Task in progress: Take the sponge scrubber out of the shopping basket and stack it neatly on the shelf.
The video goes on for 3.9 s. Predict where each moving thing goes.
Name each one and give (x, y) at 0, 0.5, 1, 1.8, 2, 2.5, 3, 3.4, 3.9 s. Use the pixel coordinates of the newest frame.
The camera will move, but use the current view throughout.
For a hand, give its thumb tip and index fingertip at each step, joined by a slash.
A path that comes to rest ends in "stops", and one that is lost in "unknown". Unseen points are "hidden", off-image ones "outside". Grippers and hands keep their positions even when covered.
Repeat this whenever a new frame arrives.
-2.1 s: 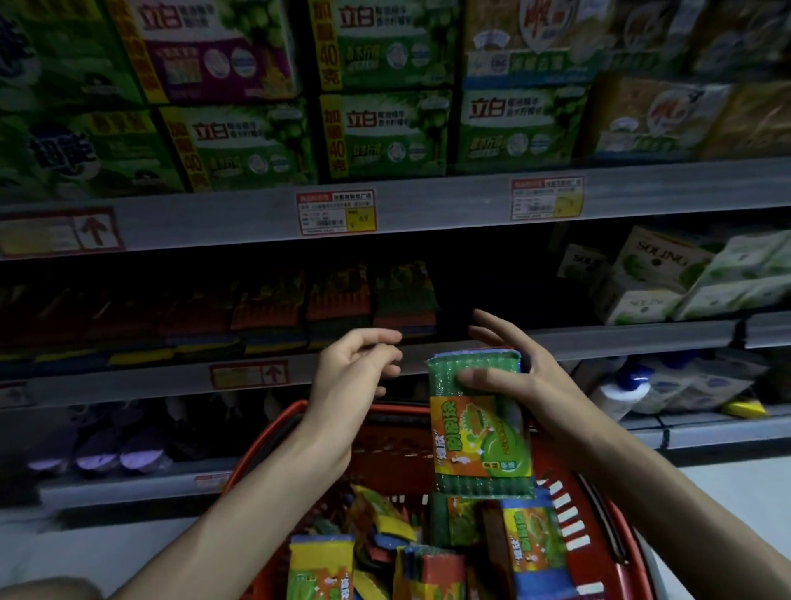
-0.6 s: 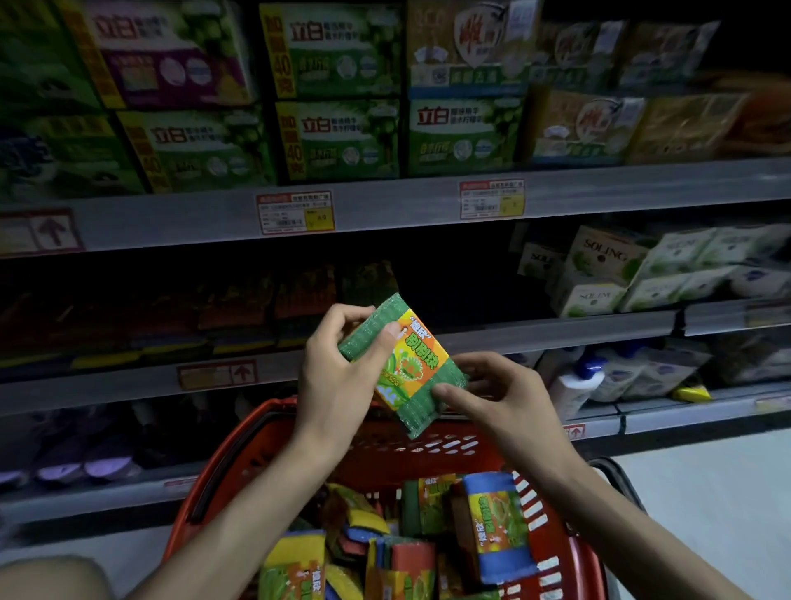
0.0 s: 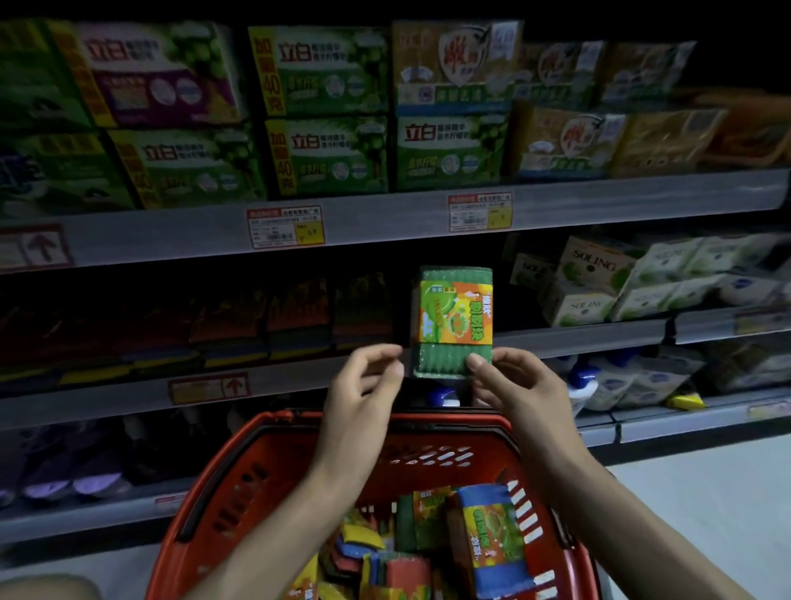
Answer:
green-topped sponge scrubber pack with yellow underside: (454, 322) (454, 308) (434, 291) (422, 298) stops
left hand: (399, 361)/(403, 344) (434, 369)/(435, 332) (424, 351)/(403, 313) (418, 340)/(400, 316) (416, 338)/(402, 316) (397, 337)/(399, 327) (382, 344)/(382, 332) (389, 351)/(396, 345) (380, 349)/(385, 345)
right hand: (476, 361)/(481, 359) (486, 340)/(485, 332) (453, 354)/(457, 313) (448, 346)/(447, 308) (445, 343)/(445, 312) (444, 337)/(457, 306) (441, 341)/(453, 310) (451, 327)/(451, 329) (428, 328)/(423, 334)

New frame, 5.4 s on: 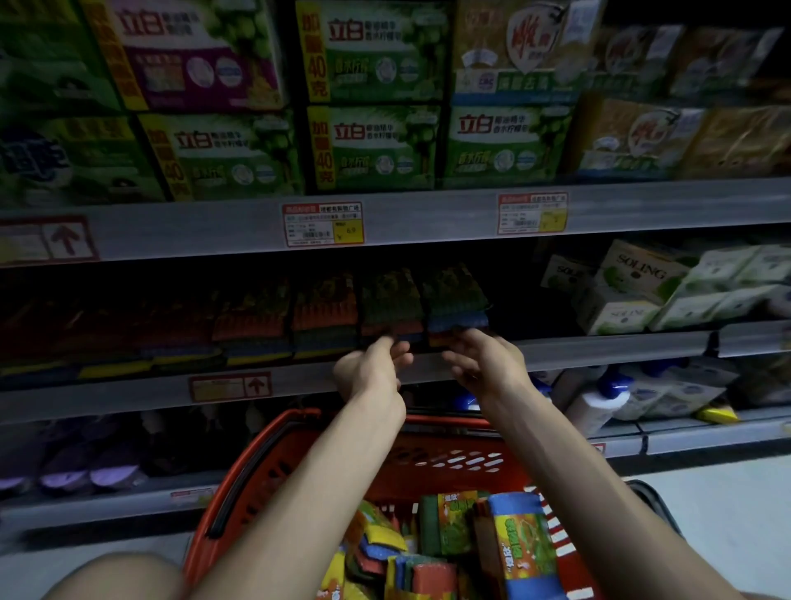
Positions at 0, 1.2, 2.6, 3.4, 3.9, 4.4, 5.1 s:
red-topped sponge scrubber pack with yellow underside: (330, 581) (330, 581) outside outside (377, 525) (480, 464) (562, 380)
left hand: (386, 341)/(388, 348) (387, 346)/(387, 348) outside/(342, 522) outside/(323, 545) (340, 583)/(369, 508) (453, 525)/(414, 425) (516, 401)/(501, 392)
right hand: (460, 332)/(458, 334) (453, 333)/(453, 338) outside/(435, 585) outside/(390, 592) (409, 516)/(407, 519) (503, 461)/(511, 439) (562, 444)/(571, 386)

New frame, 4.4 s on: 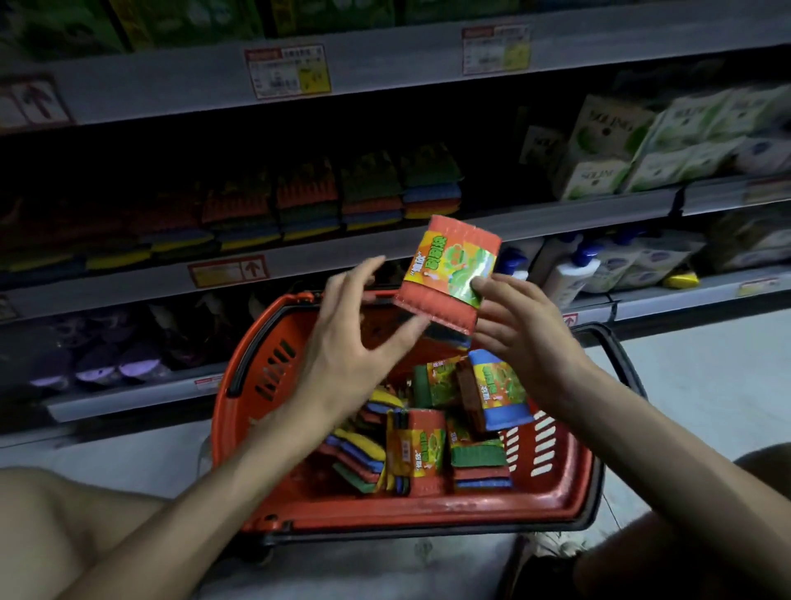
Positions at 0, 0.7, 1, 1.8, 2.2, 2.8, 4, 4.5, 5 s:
red-topped sponge scrubber pack with yellow underside: (447, 276) (518, 207) (542, 174) (447, 269) (404, 298) (364, 263) (482, 306) (566, 306) (583, 269)
green-topped sponge scrubber pack with blue underside: (494, 387) (494, 387) (494, 387) (502, 397) (500, 406) (499, 294) (568, 237) (568, 215) (543, 181)
left hand: (428, 325)/(393, 263) (483, 239)/(471, 236) (507, 208)/(495, 203) (438, 286)/(413, 265) (390, 318)/(371, 292) (351, 293)/(343, 274) (467, 309)/(462, 262) (514, 259)/(534, 235) (538, 193)/(554, 212)
right hand: (471, 285)/(482, 278) (523, 271)/(532, 222) (542, 237)/(547, 192) (483, 387)/(455, 336) (506, 423)/(484, 366) (497, 336)/(522, 267) (585, 246)/(559, 242) (574, 242)/(573, 230) (567, 241)/(577, 213)

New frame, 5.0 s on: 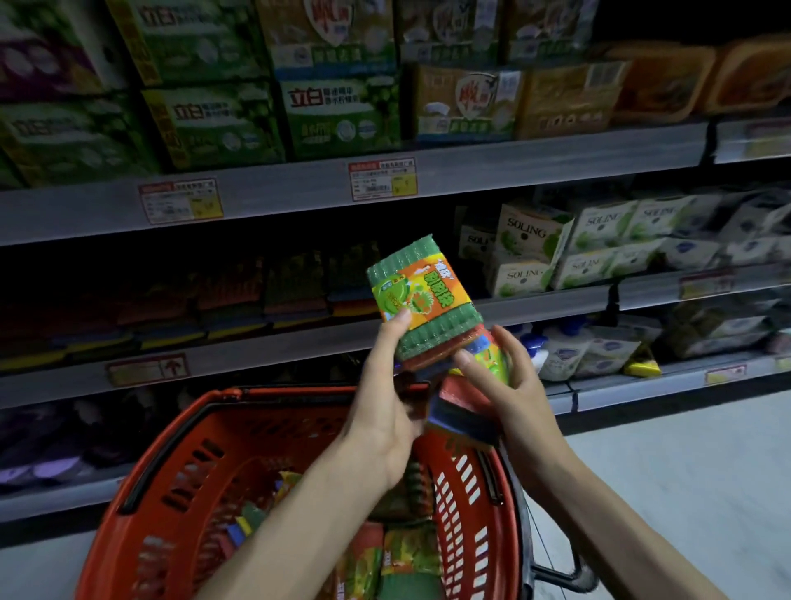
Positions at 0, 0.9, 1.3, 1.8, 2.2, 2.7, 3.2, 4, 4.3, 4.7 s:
red-topped sponge scrubber pack with yellow underside: (471, 391) (532, 389) (493, 396) (463, 357) (454, 344) (452, 341) (456, 345) (469, 334) stops
green-topped sponge scrubber pack with blue underside: (424, 302) (425, 296) (445, 268) (426, 253) (420, 256) (418, 264) (417, 266) (427, 263) stops
left hand: (417, 314)/(446, 328) (424, 303)/(428, 317) (434, 285)/(410, 301) (400, 297)/(388, 283) (397, 311)/(400, 292) (397, 306)/(391, 286) (398, 310)/(392, 294) (398, 311)/(402, 299) (361, 306)/(364, 309) (356, 303)/(347, 311)
right hand: (454, 361)/(483, 321) (509, 343)/(504, 321) (468, 351)/(471, 303) (440, 317)/(453, 280) (436, 307)/(448, 286) (433, 305)/(444, 289) (437, 303)/(456, 279) (452, 293)/(464, 282) stops

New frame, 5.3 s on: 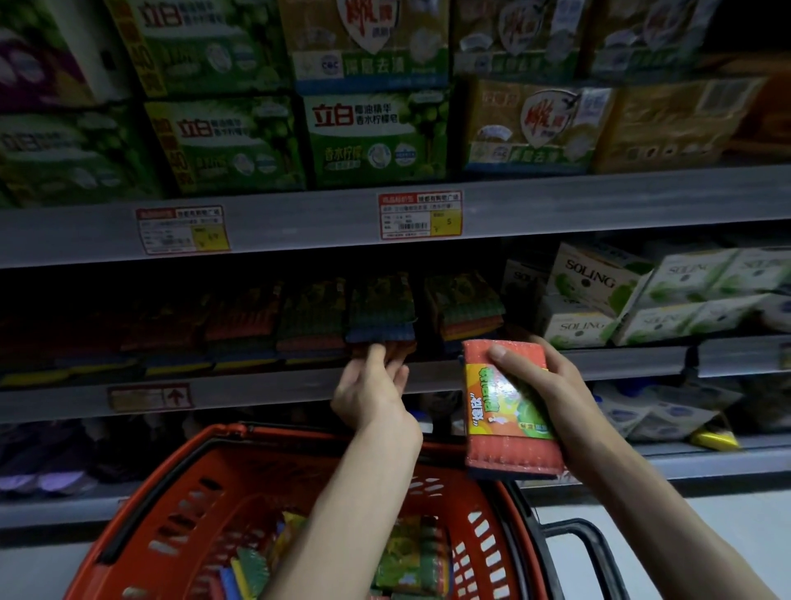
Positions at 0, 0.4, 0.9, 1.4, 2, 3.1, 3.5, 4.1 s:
red-topped sponge scrubber pack with yellow underside: (512, 407) (515, 405) (515, 413) (506, 419) (504, 424) (517, 393) (546, 364) (569, 307)
left hand: (384, 347)/(379, 348) (391, 355)/(390, 352) (438, 356)/(442, 346) (432, 357)/(423, 330) (431, 358)/(416, 333) (496, 455)/(500, 372) (565, 387)/(501, 355) (486, 362)/(491, 358)
right hand: (492, 355)/(505, 336) (489, 356)/(502, 345) (498, 371)/(515, 346) (486, 376)/(486, 346) (488, 379)/(489, 342) (599, 377)/(535, 387) (606, 385)/(572, 370) (585, 342)/(605, 327)

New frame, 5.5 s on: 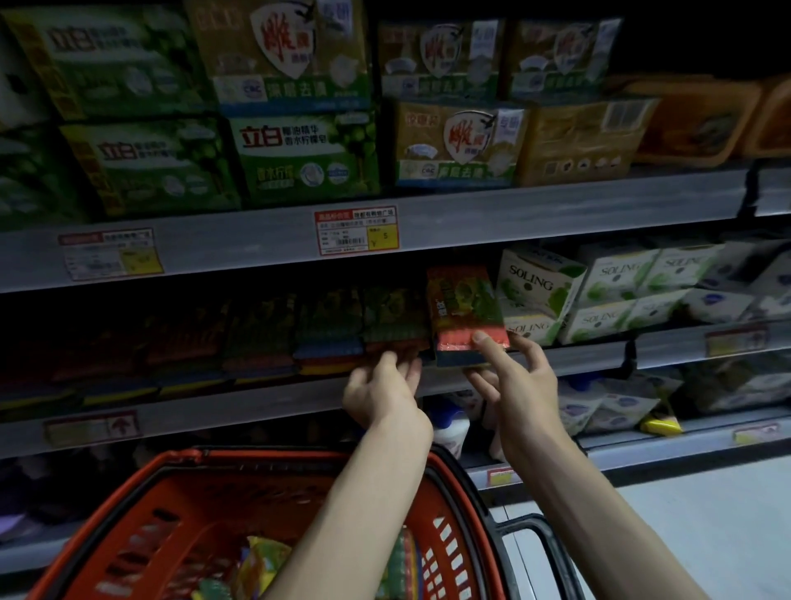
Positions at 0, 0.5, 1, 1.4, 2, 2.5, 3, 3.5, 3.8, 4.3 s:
left hand: (398, 357)/(387, 356) (396, 356)/(387, 355) (433, 363)/(428, 346) (439, 365)/(426, 337) (424, 370)/(432, 363) (399, 364)/(400, 368) (398, 359)/(397, 364) (402, 363)/(405, 370) (384, 409)/(391, 412) outside/(218, 563)
right hand: (478, 332)/(503, 328) (475, 322)/(487, 333) (495, 344)/(497, 332) (487, 349)/(486, 340) (477, 353)/(486, 341) (458, 355)/(454, 363) (459, 355)/(460, 362) (451, 360)/(453, 363) (414, 410)/(420, 406) outside/(390, 586)

